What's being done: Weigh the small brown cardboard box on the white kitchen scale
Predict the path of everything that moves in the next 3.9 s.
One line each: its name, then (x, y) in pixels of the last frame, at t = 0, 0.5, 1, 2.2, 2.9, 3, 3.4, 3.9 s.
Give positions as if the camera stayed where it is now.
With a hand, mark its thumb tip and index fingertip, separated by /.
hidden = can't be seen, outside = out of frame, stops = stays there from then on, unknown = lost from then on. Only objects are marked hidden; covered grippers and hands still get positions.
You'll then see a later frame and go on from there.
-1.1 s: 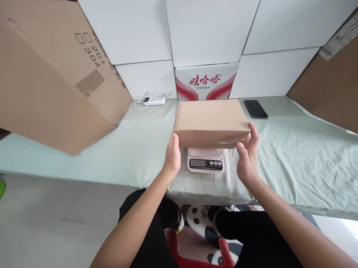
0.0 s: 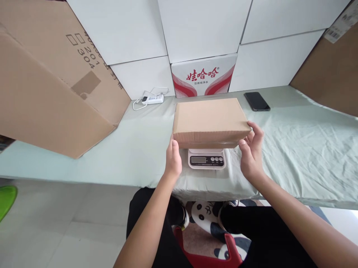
left hand: (173, 138)/(181, 128) (173, 138)/(182, 127) (173, 138)/(183, 128) (145, 135)/(159, 129) (153, 132)/(167, 125) (153, 132)/(168, 125) (154, 132)/(170, 125) (165, 132)/(170, 126)
right hand: (239, 140)/(245, 123) (239, 140)/(246, 122) (240, 139)/(247, 122) (261, 130)/(264, 124) (259, 127)/(253, 121) (257, 127)/(251, 121) (258, 126)/(250, 119) (258, 128)/(246, 118)

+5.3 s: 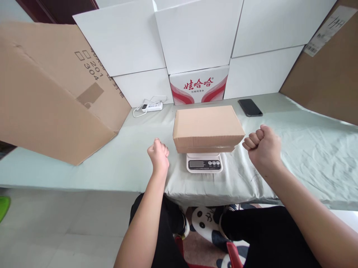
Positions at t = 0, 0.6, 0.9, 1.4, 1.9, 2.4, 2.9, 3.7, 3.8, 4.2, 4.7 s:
small brown cardboard box: (207, 129) (207, 129) (207, 129) (207, 129) (207, 129) (208, 121) (205, 101) (202, 113) stops
left hand: (160, 136)/(155, 152) (159, 136)/(159, 150) (164, 139)/(167, 146) (167, 138)/(173, 143) (169, 138)/(175, 140) (170, 134)/(179, 130) (168, 117)/(181, 114) (171, 117)/(183, 116) (172, 118)/(184, 116) (167, 120)/(175, 118) (170, 120)/(179, 117)
right hand: (254, 125)/(269, 142) (257, 127)/(263, 142) (252, 128)/(248, 133) (247, 126)/(239, 130) (245, 126)/(238, 127) (244, 122)/(235, 118) (221, 115)/(232, 96) (217, 119)/(223, 106) (217, 119)/(223, 106) (223, 117)/(228, 107) unknown

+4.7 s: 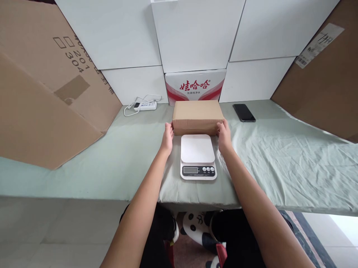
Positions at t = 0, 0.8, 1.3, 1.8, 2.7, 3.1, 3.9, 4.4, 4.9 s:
small brown cardboard box: (197, 118) (198, 112) (201, 131) (205, 135) stops
left hand: (164, 122)/(173, 119) (163, 120)/(172, 114) (157, 155)/(168, 138) (162, 156)/(172, 140) (162, 154)/(170, 139) stops

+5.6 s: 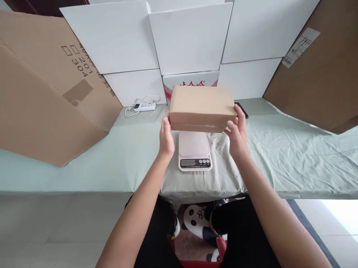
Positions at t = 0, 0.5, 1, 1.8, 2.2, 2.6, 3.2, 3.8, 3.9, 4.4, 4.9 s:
small brown cardboard box: (202, 109) (194, 113) (194, 115) (194, 115) (194, 114) (194, 110) (198, 122) (198, 128) stops
left hand: (163, 117)/(173, 109) (164, 117)/(174, 113) (165, 119)/(174, 116) (163, 120)/(170, 117) (165, 119)/(174, 117) (161, 118)/(172, 116) (161, 134)/(170, 133) (160, 141)/(170, 139) (160, 141)/(170, 139) (159, 140)/(170, 139) (157, 140)/(165, 138)
right hand: (226, 122)/(232, 106) (212, 117)/(218, 105) (210, 118)/(215, 109) (212, 121)/(216, 110) (210, 122)/(216, 111) (209, 124)/(221, 107) (216, 143)/(229, 123) (218, 148)/(230, 130) (218, 148)/(229, 130) (219, 148)/(230, 131) (226, 146)/(238, 127)

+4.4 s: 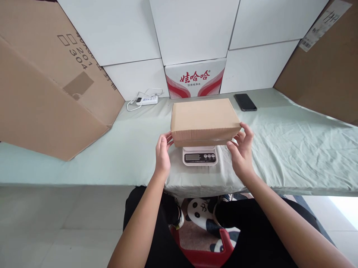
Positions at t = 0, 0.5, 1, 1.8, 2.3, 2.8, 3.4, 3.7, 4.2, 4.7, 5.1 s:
small brown cardboard box: (204, 122) (205, 122) (205, 122) (205, 122) (205, 122) (205, 122) (206, 123) (206, 122) (204, 118) (200, 98) (200, 107)
left hand: (163, 134)/(174, 133) (160, 134)/(169, 132) (163, 134)/(173, 132) (160, 132)/(165, 133) (161, 133)/(167, 133) (162, 133)/(169, 133) (163, 133)/(171, 133) (165, 133)/(173, 132) (166, 127)/(174, 125) (172, 108)/(179, 108) (176, 112)/(182, 112)
right hand: (227, 142)/(238, 124) (234, 140)/(248, 119) (231, 140)/(236, 122) (244, 135)/(250, 118) (239, 135)/(242, 120) (238, 133)/(239, 120) (237, 131)/(235, 121) (235, 131)/(232, 121) (229, 126)/(232, 111) (220, 113)/(227, 96) (218, 113)/(222, 101)

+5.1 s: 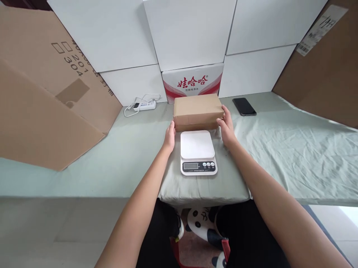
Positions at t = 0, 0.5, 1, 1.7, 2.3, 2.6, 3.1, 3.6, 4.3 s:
small brown cardboard box: (198, 112) (197, 113) (197, 113) (197, 110) (198, 124) (200, 129) stops
left hand: (173, 118)/(179, 118) (167, 121)/(168, 119) (171, 119)/(176, 115) (164, 123)/(172, 116) (161, 140)/(168, 131) (160, 149)/(168, 138) (161, 148)/(169, 139) (161, 148)/(169, 140) (155, 146)/(163, 138)
right hand: (216, 119)/(221, 106) (223, 117)/(228, 107) (215, 120)/(219, 106) (217, 124)/(229, 104) (223, 143)/(235, 117) (225, 150)/(236, 124) (228, 151)/(235, 128) (228, 150)/(235, 127) (235, 144)/(242, 124)

